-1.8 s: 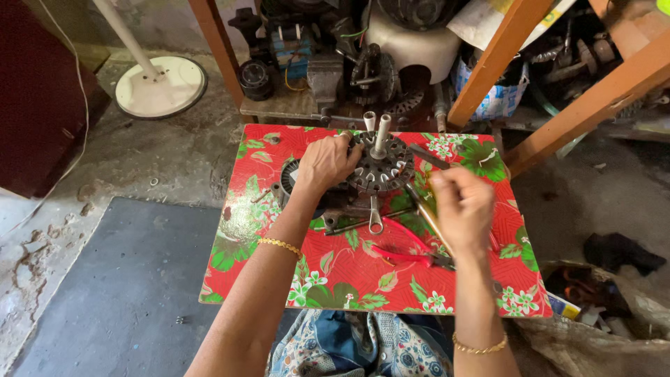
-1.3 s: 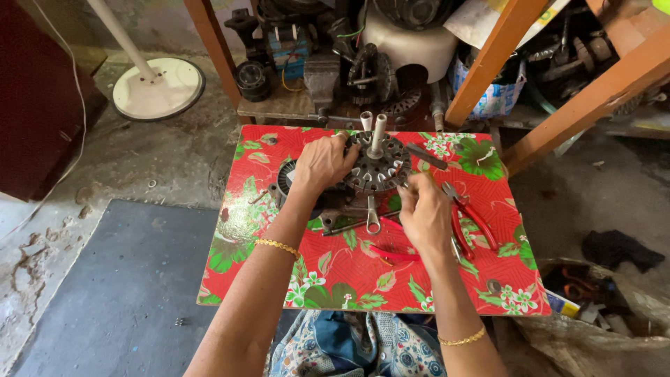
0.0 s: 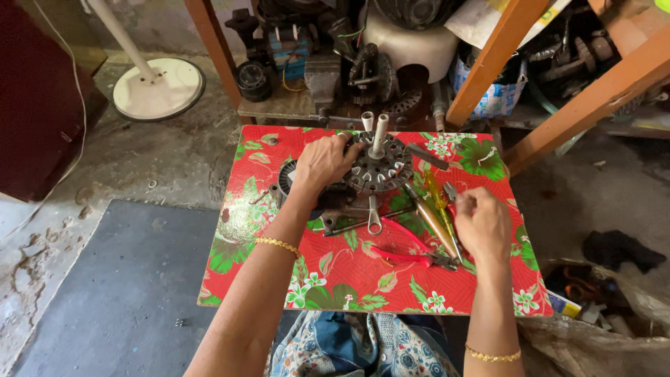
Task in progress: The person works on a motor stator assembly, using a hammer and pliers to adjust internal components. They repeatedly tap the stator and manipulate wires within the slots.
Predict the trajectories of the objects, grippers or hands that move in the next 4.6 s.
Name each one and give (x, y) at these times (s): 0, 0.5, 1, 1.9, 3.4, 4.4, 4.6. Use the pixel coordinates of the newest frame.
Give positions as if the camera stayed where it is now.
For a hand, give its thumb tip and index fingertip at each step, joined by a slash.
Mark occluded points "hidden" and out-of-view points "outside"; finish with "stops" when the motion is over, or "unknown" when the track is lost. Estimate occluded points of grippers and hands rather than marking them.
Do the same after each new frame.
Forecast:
right hand: (459, 190)/(467, 190) (412, 197)/(413, 204) (451, 180)/(453, 188) (412, 198)/(412, 204) (385, 216)/(384, 219) (403, 196)/(405, 202) (383, 214)/(384, 218)

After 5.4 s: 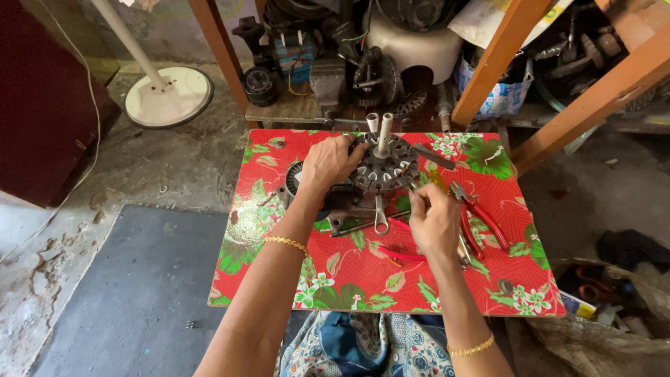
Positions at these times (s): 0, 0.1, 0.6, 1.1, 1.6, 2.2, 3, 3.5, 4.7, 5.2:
black spool of copper wire: (305, 183) (305, 183) (305, 183) (305, 183) (305, 183) (305, 183) (305, 183) (305, 183) (312, 192) (362, 198)
left hand: (365, 143)/(352, 139) (365, 144)/(352, 145) (366, 144)/(354, 141) (367, 146)/(354, 143) (366, 145)/(353, 143) (366, 145)/(353, 144) (366, 146)/(352, 146) (367, 144)/(354, 141) (322, 204)/(322, 158) (361, 215)/(336, 166)
right hand: (413, 195)/(417, 198) (408, 205)/(408, 205) (467, 170)/(469, 173) (417, 193)/(419, 197) (432, 184)/(430, 184) (415, 191)/(418, 198) (449, 175)/(457, 178) (393, 217)/(395, 218) (347, 254)/(360, 236) (347, 260)/(346, 267)

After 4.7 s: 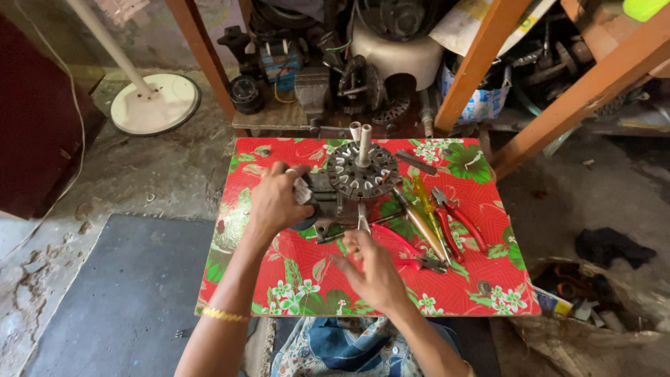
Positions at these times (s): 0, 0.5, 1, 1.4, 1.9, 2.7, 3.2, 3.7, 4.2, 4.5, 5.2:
black spool of copper wire: (299, 199) (345, 205) (354, 208) (346, 208) (347, 227) (378, 271) (330, 237) (320, 232) (332, 219) (361, 252) (311, 218)
left hand: (308, 210)/(308, 167) (343, 220)/(319, 174) (341, 215)/(326, 171) (334, 220)/(321, 170) (339, 239)/(338, 187) (359, 260)/(382, 219) (286, 219)/(337, 192) (281, 227)/(307, 195) (299, 218)/(319, 195) (357, 266)/(357, 207) (330, 220)/(315, 182)
right hand: (333, 259)/(347, 241) (333, 264)/(332, 271) (346, 268)/(344, 270) (340, 269)/(345, 271) (374, 238)/(375, 244) (385, 236)/(386, 244) (444, 232)/(450, 233) (386, 278)/(390, 206) (373, 260)/(369, 263) (398, 237)/(394, 237) (376, 234)/(387, 236)

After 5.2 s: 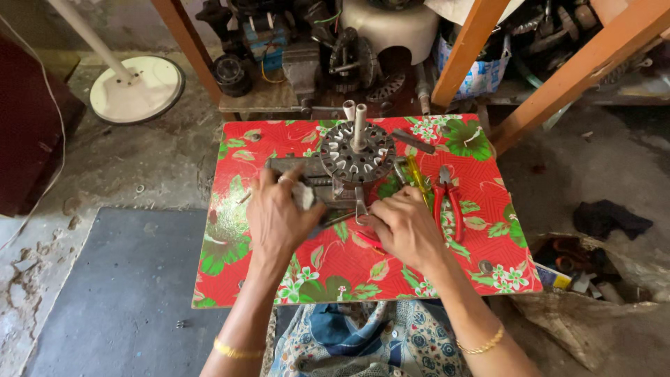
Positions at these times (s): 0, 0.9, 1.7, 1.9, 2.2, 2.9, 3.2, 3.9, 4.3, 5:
black spool of copper wire: (299, 204) (280, 179) stops
left hand: (319, 206)/(300, 167) (346, 131)/(335, 120) (349, 134)/(346, 123) stops
right hand: (366, 217)/(378, 219) (385, 186)/(393, 180) (389, 194)/(389, 204) (404, 193)/(404, 198) (381, 175)/(392, 182) (377, 203)/(379, 210) (400, 184)/(401, 195) (373, 178)/(380, 187) (399, 189)/(397, 195) (453, 167)/(463, 162)

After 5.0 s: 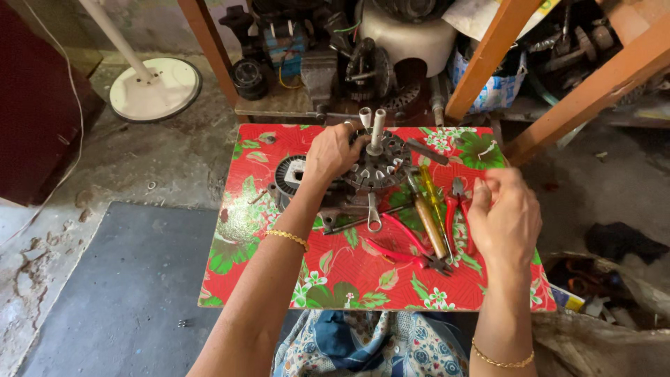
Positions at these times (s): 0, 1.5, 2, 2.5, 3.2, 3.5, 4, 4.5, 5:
right hand: (477, 178)/(488, 173) (420, 188)/(418, 190) (390, 206)/(381, 216) (415, 248)/(419, 244) (393, 179)/(387, 175) (414, 163)/(416, 164) (389, 212)/(401, 230) (446, 180)/(461, 167) (389, 199)/(394, 175)

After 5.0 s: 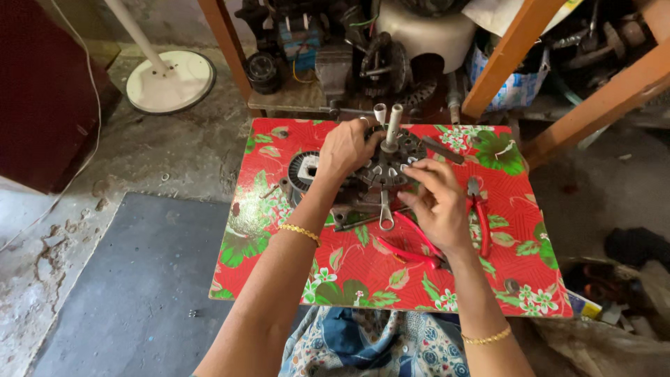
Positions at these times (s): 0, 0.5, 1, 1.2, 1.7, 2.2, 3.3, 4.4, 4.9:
right hand: (402, 199)/(410, 174) (419, 168)/(412, 166) (422, 173)/(415, 177) (429, 171)/(421, 175) (431, 159)/(423, 168) (402, 190)/(403, 199) (406, 190)/(415, 172) (432, 172)/(431, 179) (427, 184)/(428, 191)

